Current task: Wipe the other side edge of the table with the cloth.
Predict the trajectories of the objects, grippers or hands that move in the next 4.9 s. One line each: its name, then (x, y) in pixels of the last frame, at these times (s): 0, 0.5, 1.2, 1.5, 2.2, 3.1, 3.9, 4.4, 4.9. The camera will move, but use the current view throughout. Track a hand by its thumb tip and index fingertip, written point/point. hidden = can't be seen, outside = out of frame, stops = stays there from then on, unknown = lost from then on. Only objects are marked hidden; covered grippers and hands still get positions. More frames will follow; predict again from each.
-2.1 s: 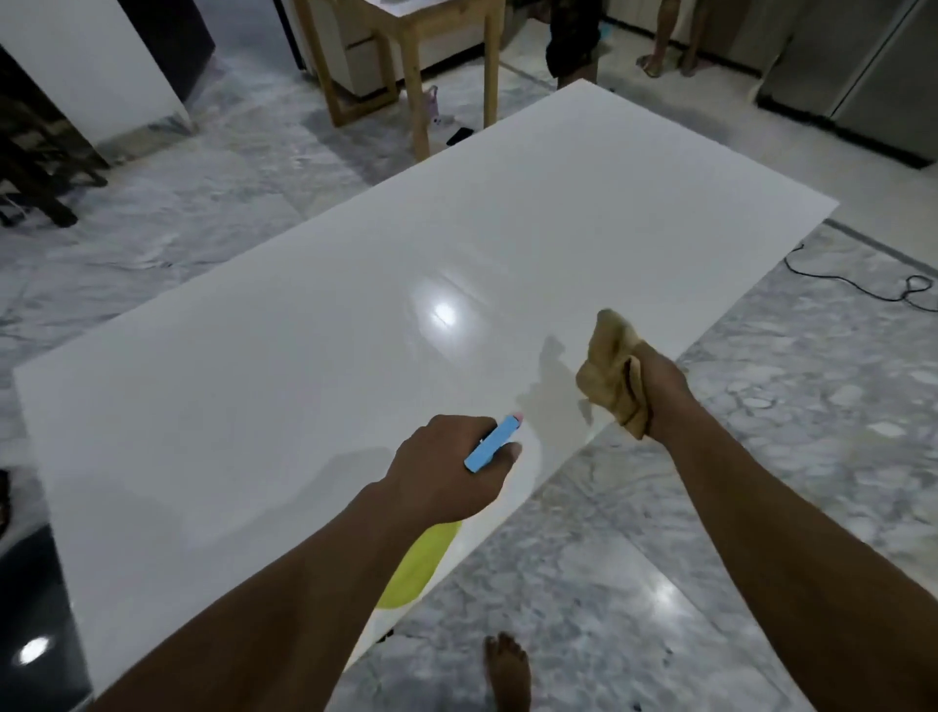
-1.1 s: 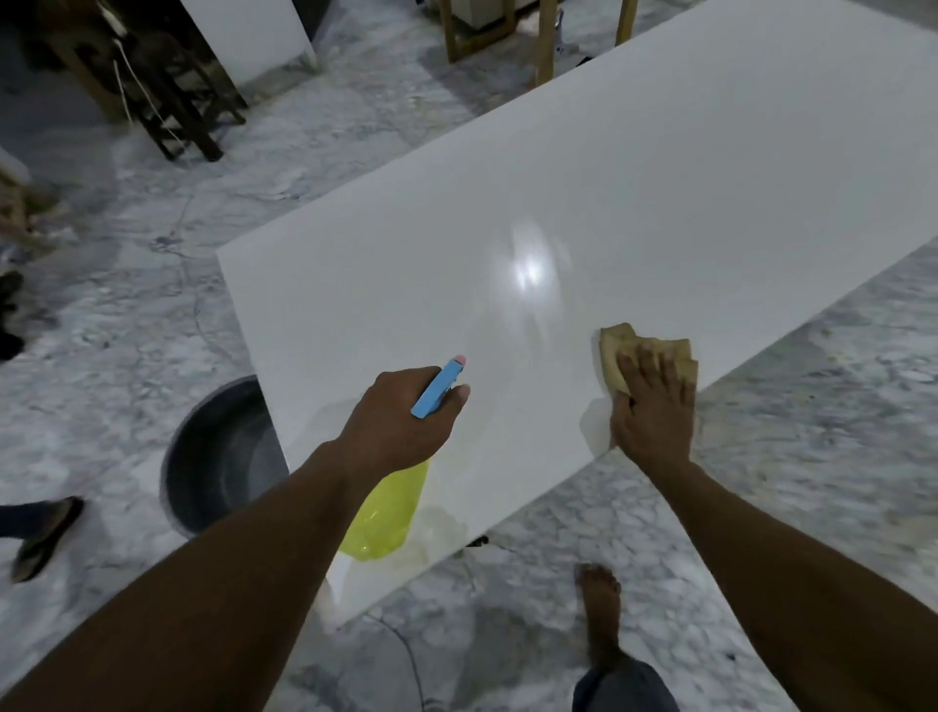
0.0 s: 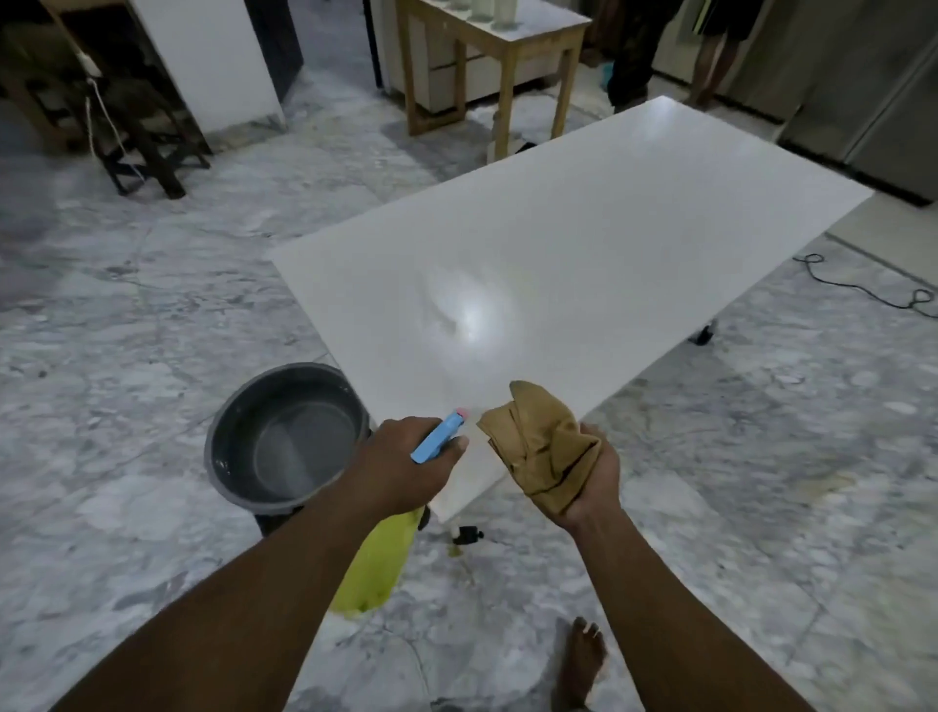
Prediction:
yellow spray bottle with blue trigger head: (396, 521) (741, 363) (837, 212) (849, 181) (853, 153) (763, 218) (622, 346) (496, 418) (245, 524)
tan cleaning cloth: (539, 445) (832, 319) (917, 204) (910, 174) (873, 184) (791, 248) (662, 347) (591, 396) (468, 483)
left hand: (462, 434)/(437, 459) (815, 320)/(796, 329) (909, 183)/(895, 187) (910, 156)/(892, 160) (888, 138)/(863, 147) (801, 202)/(787, 204) (669, 308)/(651, 320) (550, 367)/(530, 381) (330, 467)/(296, 484)
right hand: (575, 426)/(533, 414) (870, 297)/(838, 296) outside/(901, 181) (925, 168)/(915, 161) (874, 179)/(874, 183) (783, 252)/(789, 246) (657, 353)/(667, 336) (581, 408)/(598, 384) (454, 496)/(477, 471)

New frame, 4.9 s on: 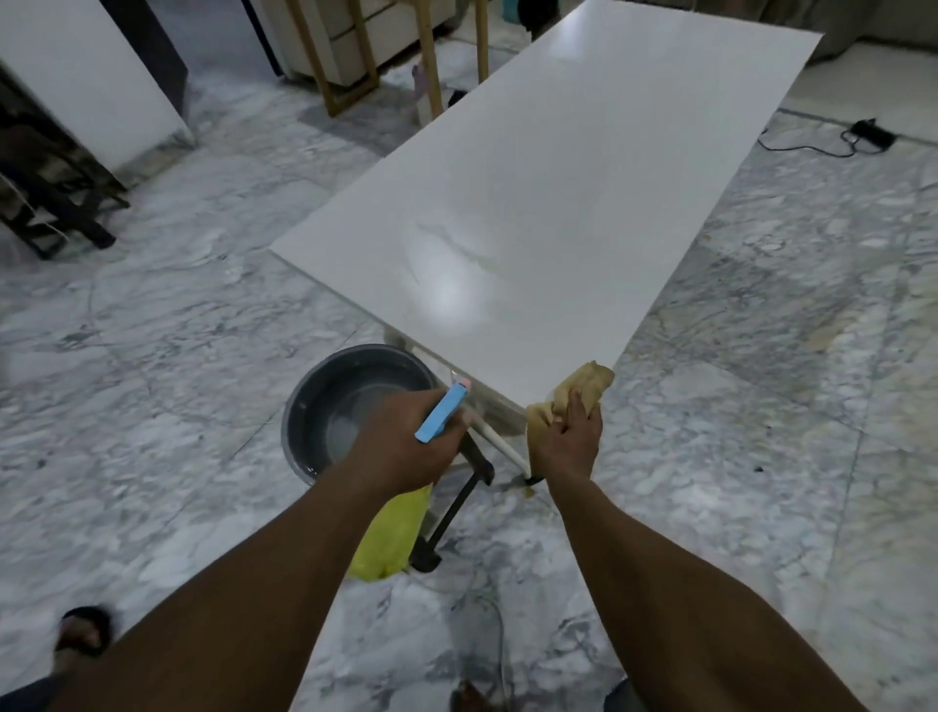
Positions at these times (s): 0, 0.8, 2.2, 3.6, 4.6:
yellow spray bottle with blue trigger head: (406, 492) (265, 462) outside (269, 26) (441, 55)
tan cleaning cloth: (567, 404) (434, 392) (127, 151) (327, 44) (454, 104)
left hand: (461, 415)/(443, 436) (333, 370)/(319, 394) (44, 125)/(10, 138) (310, 11)/(293, 8) (467, 55)/(459, 53)
right hand: (560, 419)/(570, 391) (463, 362)/(411, 372) (128, 139)/(144, 146) (336, 16)/(339, 37) (469, 91)/(475, 99)

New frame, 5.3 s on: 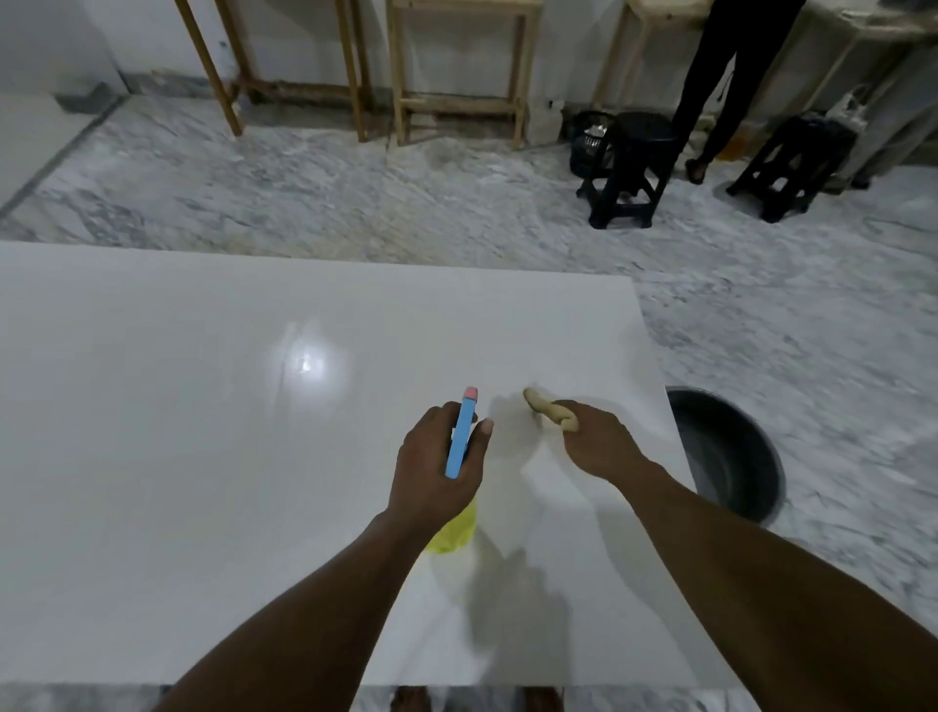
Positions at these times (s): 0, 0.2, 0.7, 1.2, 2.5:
yellow spray bottle with blue trigger head: (456, 484) (490, 493) (569, 530) (577, 523) (562, 531)
tan cleaning cloth: (551, 411) (555, 448) (603, 550) (625, 438) (600, 525)
left hand: (484, 419)/(471, 434) (513, 431)/(499, 440) (591, 466)/(571, 467) (609, 469)/(568, 456) (574, 490)/(554, 472)
right hand: (556, 410)/(546, 418) (549, 485)/(536, 473) (610, 595)/(584, 576) (642, 460)/(613, 440) (578, 599)/(579, 526)

